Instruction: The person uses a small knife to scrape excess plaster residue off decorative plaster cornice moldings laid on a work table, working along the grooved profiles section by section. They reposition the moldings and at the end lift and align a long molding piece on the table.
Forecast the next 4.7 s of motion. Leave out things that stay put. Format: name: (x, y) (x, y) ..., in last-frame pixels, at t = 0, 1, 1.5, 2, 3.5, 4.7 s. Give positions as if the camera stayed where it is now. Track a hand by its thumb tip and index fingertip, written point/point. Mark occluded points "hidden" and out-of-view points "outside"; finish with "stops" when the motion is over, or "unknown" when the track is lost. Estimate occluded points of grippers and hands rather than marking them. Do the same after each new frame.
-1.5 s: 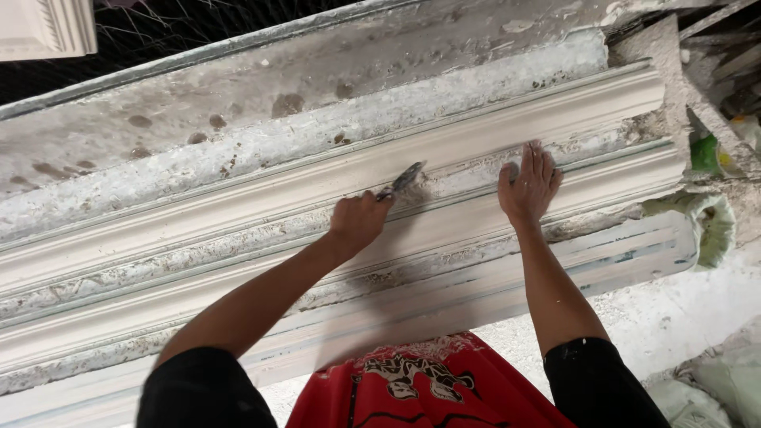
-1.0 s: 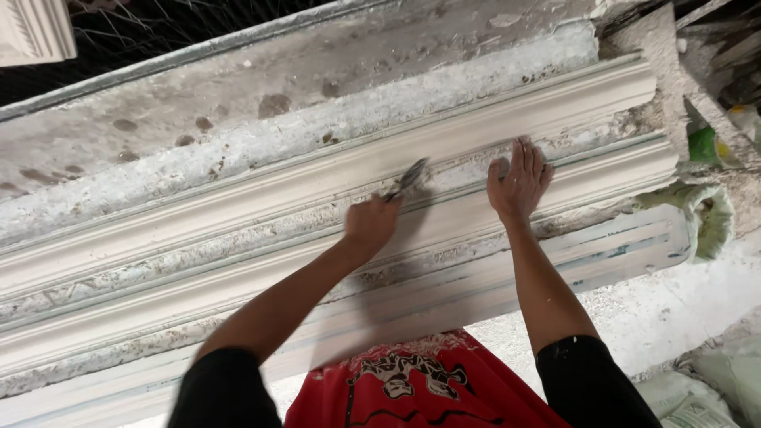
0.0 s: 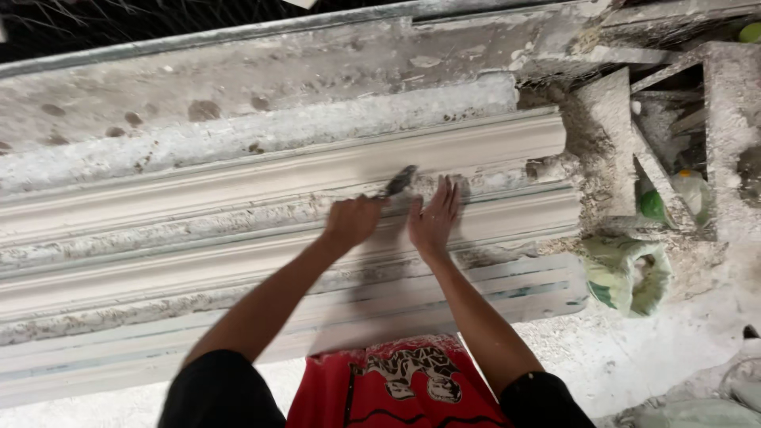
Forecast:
small scraper knife with purple and yellow handle: (396, 184) (359, 197) (374, 192) (389, 195) (495, 171) (487, 178)
left hand: (367, 209)/(375, 202) (349, 219)/(356, 210) (369, 213)/(374, 208) (372, 218)/(382, 209) (475, 204)/(477, 191) (470, 204)/(475, 197)
right hand: (420, 194)/(446, 174) (531, 174)/(554, 158) (528, 174)/(556, 157) (527, 178)/(546, 163) (524, 179)/(538, 161) (544, 180)/(553, 162)

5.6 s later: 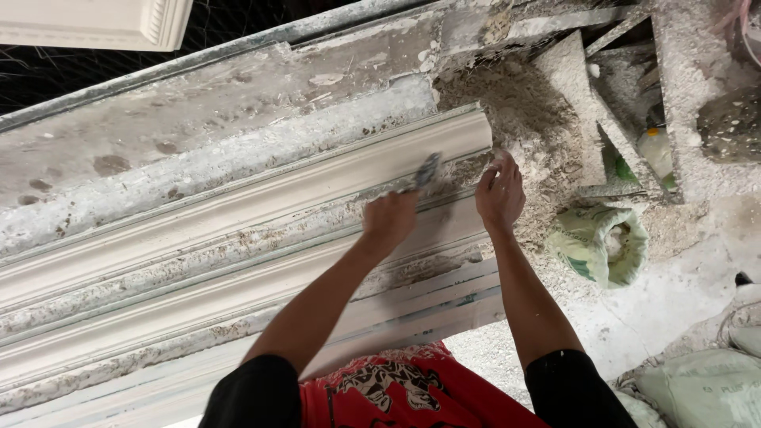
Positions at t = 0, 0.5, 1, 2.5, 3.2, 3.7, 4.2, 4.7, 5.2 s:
small scraper knife with purple and yellow handle: (422, 175) (427, 185) (302, 284) outside outside outside outside outside outside
left hand: (411, 207)/(417, 194) (412, 217)/(420, 195) (317, 306)/(297, 295) outside outside outside outside outside outside
right hand: (493, 168)/(501, 151) (502, 156)/(511, 141) (400, 205)/(395, 189) outside/(96, 426) outside outside outside outside outside

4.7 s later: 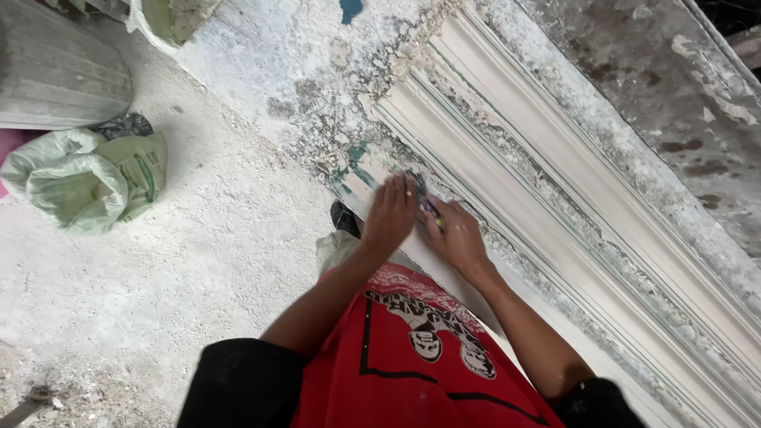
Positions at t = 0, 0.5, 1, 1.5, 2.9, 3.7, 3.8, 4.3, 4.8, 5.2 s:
small scraper knife with purple and yellow handle: (427, 204) (412, 188) (412, 184) (418, 185) (398, 185) (254, 220) (251, 204) (259, 247) (355, 157) (355, 159)
left hand: (408, 202)/(406, 179) (399, 187)/(397, 162) (396, 180)/(395, 154) (399, 175)/(394, 148) (400, 201)/(394, 171) (266, 212)/(259, 214) (274, 202)/(252, 181) (279, 249)/(257, 215) (326, 173)/(355, 161) (324, 155)/(365, 170)
right hand: (429, 217)/(431, 197) (417, 205)/(419, 183) (413, 197)/(417, 177) (412, 191)/(415, 171) (373, 271)/(395, 232) (411, 277)/(412, 259) (408, 279)/(408, 263) (409, 287)/(408, 272) (464, 290)/(491, 292) (461, 286)/(490, 294)

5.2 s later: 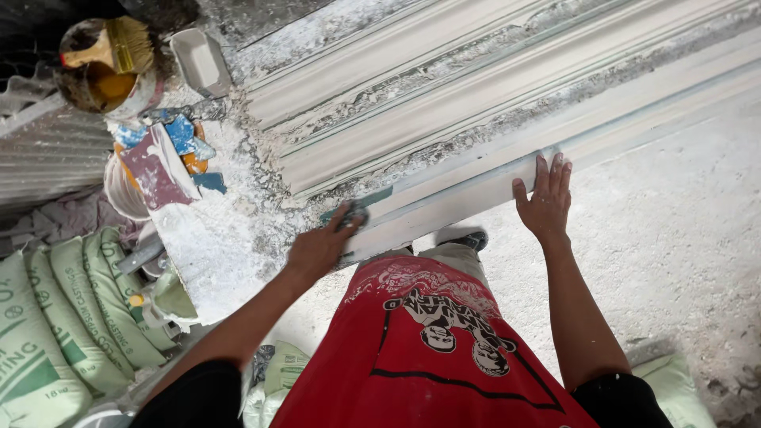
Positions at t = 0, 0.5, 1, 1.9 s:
small scraper knife with purple and yellow handle: (347, 222) (343, 208) (355, 208) (452, 164)
left hand: (331, 246)/(360, 218) (334, 226)/(365, 205) (338, 219)/(374, 207) (434, 180)/(460, 165)
right hand: (514, 179)/(540, 152) (509, 178)/(538, 152) (498, 180)/(537, 154) (491, 182)/(529, 156)

